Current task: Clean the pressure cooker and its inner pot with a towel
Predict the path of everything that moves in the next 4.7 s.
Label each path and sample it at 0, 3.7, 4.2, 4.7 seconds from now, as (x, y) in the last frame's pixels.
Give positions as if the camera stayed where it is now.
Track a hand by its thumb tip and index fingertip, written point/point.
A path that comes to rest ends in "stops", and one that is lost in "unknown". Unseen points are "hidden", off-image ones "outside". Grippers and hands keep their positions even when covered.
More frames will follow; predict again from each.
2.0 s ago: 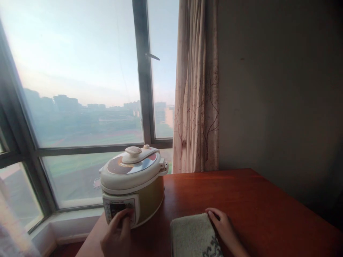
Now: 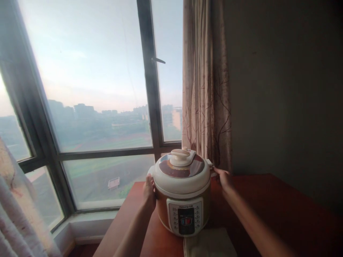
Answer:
beige patterned towel: (209, 244) hidden hidden (257, 203)

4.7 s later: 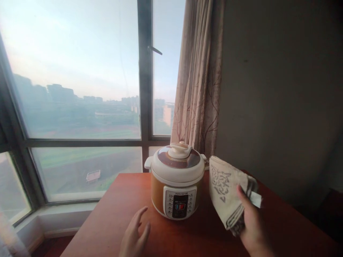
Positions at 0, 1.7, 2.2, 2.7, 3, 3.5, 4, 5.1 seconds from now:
white and gold pressure cooker: (176, 183) hidden (174, 191) stops
beige patterned towel: (230, 193) (193, 150) (197, 172) (196, 153) (197, 147) (199, 148) (199, 158) (202, 161)
right hand: (237, 185)/(232, 181) (193, 156)/(195, 156) (196, 186)/(189, 169) (197, 161)/(193, 153) (194, 152)/(196, 151) (196, 154)/(198, 152) (200, 168)/(197, 159) (201, 169)/(200, 156)

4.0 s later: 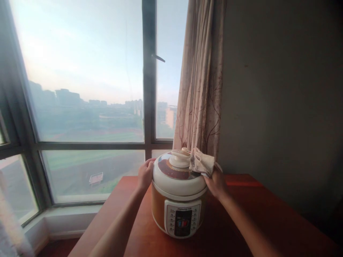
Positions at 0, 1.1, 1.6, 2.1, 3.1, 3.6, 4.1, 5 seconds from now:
beige patterned towel: (202, 162) (205, 165) (189, 154) (176, 146) (197, 154) (181, 145) (190, 146) (166, 148)

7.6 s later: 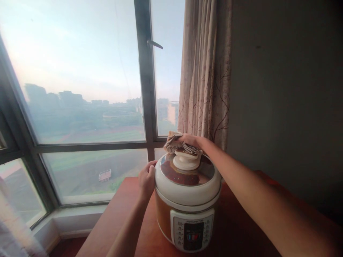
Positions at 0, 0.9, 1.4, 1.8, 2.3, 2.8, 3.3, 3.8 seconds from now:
beige patterned towel: (180, 145) (213, 188) (207, 156) (206, 167) (204, 190) (209, 164) (197, 148) (204, 183)
right hand: (170, 141)/(169, 140) (222, 212)/(207, 177) (206, 163)/(200, 159) unknown

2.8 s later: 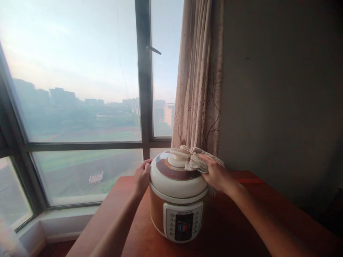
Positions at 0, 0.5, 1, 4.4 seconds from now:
beige patterned towel: (200, 162) (191, 148) (195, 178) (182, 141)
left hand: (149, 165)/(155, 161) (148, 165)/(155, 161) (149, 165)/(155, 162) (182, 142)/(179, 149)
right hand: (202, 171)/(194, 156) (189, 152)/(190, 152) (192, 195)/(183, 166) (190, 155)/(185, 150)

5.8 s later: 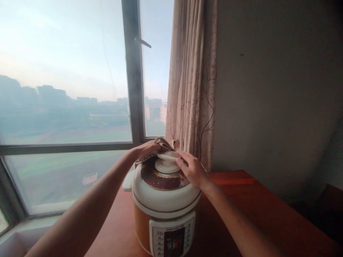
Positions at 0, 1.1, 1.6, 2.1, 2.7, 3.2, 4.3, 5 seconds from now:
beige patterned towel: (154, 150) (153, 153) (171, 145) (160, 148) (149, 159) (140, 182) (155, 148) (142, 168)
left hand: (161, 150)/(166, 150) (157, 159)/(161, 154) (174, 144)/(173, 147) (163, 153)/(166, 149) (156, 167)/(163, 158) (148, 201)/(160, 177) (163, 152)/(161, 154) (149, 175)/(156, 160)

